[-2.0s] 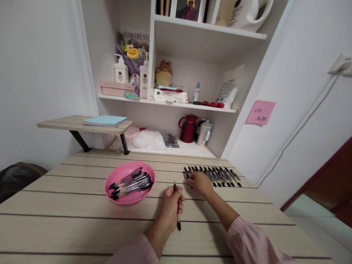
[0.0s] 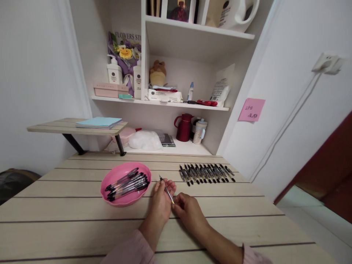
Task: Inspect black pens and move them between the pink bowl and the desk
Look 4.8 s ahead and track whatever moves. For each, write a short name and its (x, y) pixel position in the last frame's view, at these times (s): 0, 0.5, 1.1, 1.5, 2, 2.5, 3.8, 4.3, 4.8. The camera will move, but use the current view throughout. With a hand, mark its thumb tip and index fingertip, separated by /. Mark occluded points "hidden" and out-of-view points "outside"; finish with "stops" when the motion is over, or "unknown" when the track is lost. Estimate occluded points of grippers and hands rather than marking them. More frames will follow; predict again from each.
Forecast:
black pen: (168, 192) (178, 176) (180, 175) (181, 175) (181, 175) (182, 173) stops
left hand: (165, 180)/(165, 181) (165, 179)/(167, 179) (167, 180)/(169, 179) (167, 181)/(169, 178) (181, 190)/(182, 182) (183, 186)/(185, 180) (182, 184)/(184, 178) stops
right hand: (176, 206)/(175, 209) (184, 184)/(182, 184) (184, 183)/(183, 182) (188, 191)/(187, 193) (201, 196)/(193, 193) (200, 195)/(193, 193) (203, 194)/(197, 192) (198, 192)/(194, 193) (196, 192)/(190, 189)

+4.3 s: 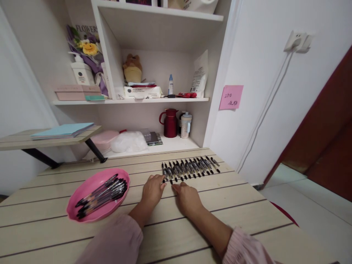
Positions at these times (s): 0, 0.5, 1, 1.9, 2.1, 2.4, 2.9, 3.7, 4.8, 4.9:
black pen: hidden hidden hidden hidden hidden hidden hidden (168, 228) (152, 189) (155, 190)
left hand: (164, 184)/(166, 178) (165, 184)/(167, 178) (165, 183)/(167, 178) (164, 183)/(163, 173) (158, 179)/(156, 169) unknown
right hand: (179, 191)/(176, 193) (178, 192)/(173, 190) (174, 189)/(169, 185) (185, 211)/(177, 207) (195, 231)/(187, 232) (212, 259)/(202, 239) (214, 262)/(200, 250) (179, 233)/(179, 232) (170, 200)/(172, 206) (168, 198)/(171, 208)

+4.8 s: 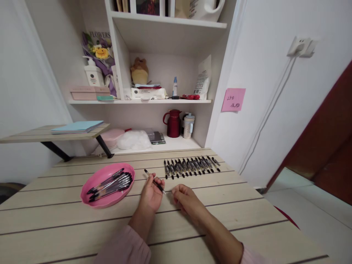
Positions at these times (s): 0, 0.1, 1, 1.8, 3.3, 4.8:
black pen: (155, 182) (158, 183) (174, 205) (174, 208) (171, 196) (232, 182)
clear and black pen cap: (169, 191) (171, 192) (192, 198) (192, 198) (184, 192) hidden
left hand: (153, 174)/(154, 175) (155, 175)/(156, 176) (184, 192)/(180, 195) (181, 190)/(184, 196) (168, 182)/(168, 181) (179, 188)/(182, 186)
right hand: (171, 192)/(174, 197) (170, 189)/(172, 198) (182, 177)/(184, 186) (181, 180)/(180, 186) (173, 191)/(179, 194) (238, 187)/(237, 187)

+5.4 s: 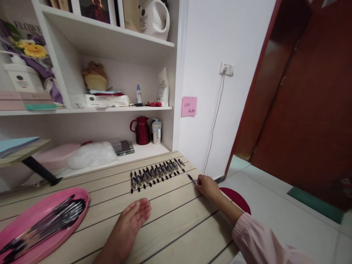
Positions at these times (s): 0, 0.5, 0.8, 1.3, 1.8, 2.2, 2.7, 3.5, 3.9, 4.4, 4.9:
right hand: (199, 186)/(199, 186) (199, 178)/(199, 180) (197, 177)/(197, 177) (194, 175)/(194, 177) (199, 176)/(200, 177) (200, 180)/(200, 181) (198, 177)/(198, 179) (201, 178)/(201, 178) (198, 176)/(198, 177) (201, 177)/(200, 179) (203, 185)/(203, 187)

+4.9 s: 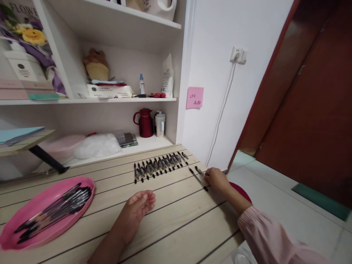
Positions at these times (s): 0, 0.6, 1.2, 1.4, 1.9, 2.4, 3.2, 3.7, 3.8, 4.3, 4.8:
left hand: (149, 196)/(152, 193) (149, 196)/(152, 193) (149, 196)/(152, 194) (149, 196)/(152, 194) (149, 196)/(152, 194) (148, 196)/(152, 193) (106, 187)/(108, 182) (62, 222)/(60, 221) (65, 213)/(63, 215) (150, 202)/(149, 208) (155, 200)/(157, 201)
right hand: (206, 178)/(207, 180) (206, 178)/(207, 179) (204, 183)/(208, 187) (205, 182)/(209, 186) (206, 181)/(209, 186) (206, 182)/(209, 186) (182, 224)/(184, 232) (181, 228)/(185, 236) (180, 227)/(185, 235) (145, 185)/(143, 193) (154, 175)/(151, 179)

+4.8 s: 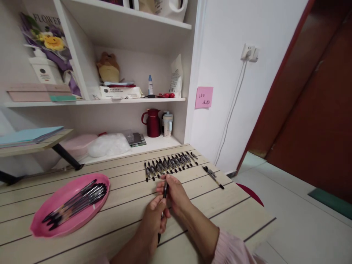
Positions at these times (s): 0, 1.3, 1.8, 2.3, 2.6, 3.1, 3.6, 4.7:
clear and black pen cap: (166, 186) (203, 173) stops
right hand: (168, 173)/(163, 177) (204, 176)/(205, 176) (176, 182)/(180, 190) (166, 185)/(168, 191) (167, 185)/(166, 191) (168, 186)/(166, 190) (167, 187)/(166, 191) (186, 178)/(189, 179)

